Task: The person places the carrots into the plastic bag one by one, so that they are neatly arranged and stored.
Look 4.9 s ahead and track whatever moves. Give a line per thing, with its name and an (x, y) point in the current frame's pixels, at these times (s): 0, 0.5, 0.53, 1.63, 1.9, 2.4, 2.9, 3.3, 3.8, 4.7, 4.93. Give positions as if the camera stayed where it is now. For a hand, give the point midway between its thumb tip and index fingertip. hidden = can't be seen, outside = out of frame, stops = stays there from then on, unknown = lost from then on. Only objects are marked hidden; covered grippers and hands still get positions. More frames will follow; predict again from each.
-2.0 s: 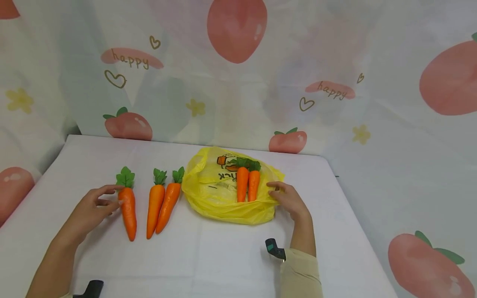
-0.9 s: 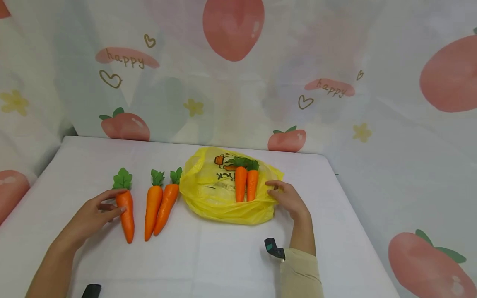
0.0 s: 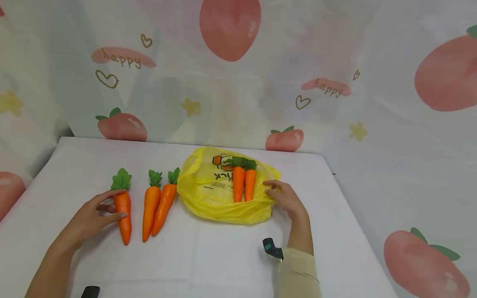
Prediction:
orange carrot with green leaves: (124, 211) (123, 210) (123, 210) (137, 202) (145, 199) (158, 194) (181, 190) (194, 191) (207, 193) (215, 194) (219, 194)
left hand: (138, 203) (138, 202) (138, 202) (153, 192) (161, 190) (175, 188) (197, 185) (210, 186) (222, 188) (230, 188) (234, 189)

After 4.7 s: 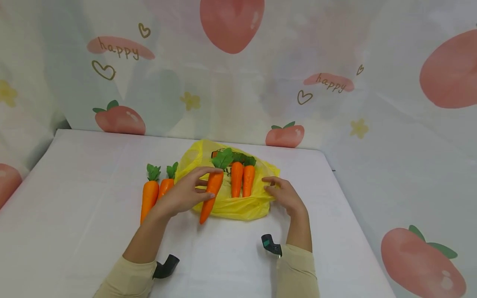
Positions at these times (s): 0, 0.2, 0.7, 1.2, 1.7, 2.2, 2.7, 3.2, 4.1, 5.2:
orange carrot with green leaves: (212, 190) (216, 190) (217, 187) (219, 183) (221, 180) (222, 178) (223, 175) (227, 178) stops
left hand: (228, 184) (232, 185) (231, 181) (233, 176) (234, 172) (235, 171) (236, 169) (239, 172) stops

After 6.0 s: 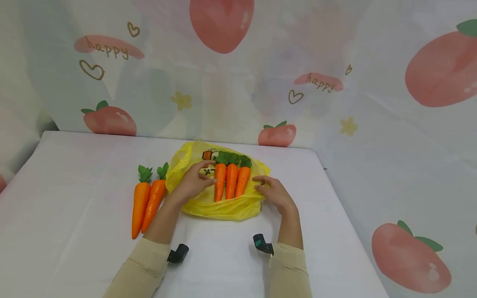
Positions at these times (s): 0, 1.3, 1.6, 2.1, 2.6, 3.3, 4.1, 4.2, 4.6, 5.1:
left hand: (225, 171) (213, 181) (209, 187) (190, 194) (161, 195) (144, 190) (147, 188) (148, 189) (153, 189) (156, 191)

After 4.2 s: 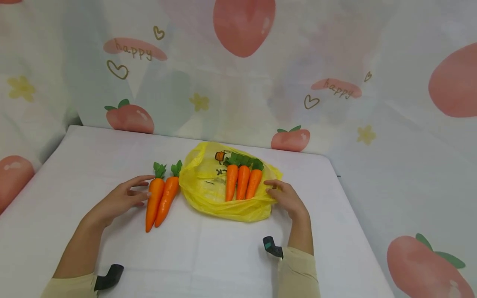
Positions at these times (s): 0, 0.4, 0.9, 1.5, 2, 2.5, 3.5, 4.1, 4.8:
orange carrot with green leaves: (154, 199) (154, 199) (157, 198) (156, 198) (152, 195) (153, 192) (164, 192) (176, 190) (194, 187)
left hand: (164, 186) (168, 186) (171, 188) (170, 189) (166, 186) (165, 181) (174, 180) (184, 178) (202, 177)

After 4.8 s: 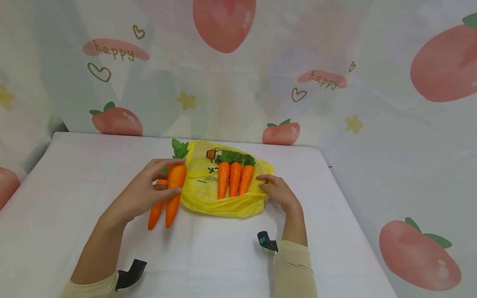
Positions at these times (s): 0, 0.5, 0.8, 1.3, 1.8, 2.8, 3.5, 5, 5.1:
orange carrot with green leaves: (174, 187) (193, 190) (202, 192) (207, 191) (206, 190) (208, 185) (210, 180) stops
left hand: (192, 176) (211, 180) (220, 183) (224, 183) (223, 181) (223, 175) (224, 170) stops

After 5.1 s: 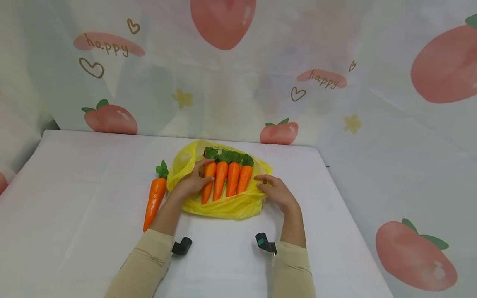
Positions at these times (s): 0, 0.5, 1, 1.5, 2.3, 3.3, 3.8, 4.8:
left hand: (222, 168) (222, 168) (220, 168) (219, 168) (220, 171) (214, 185) (207, 194) (166, 198)

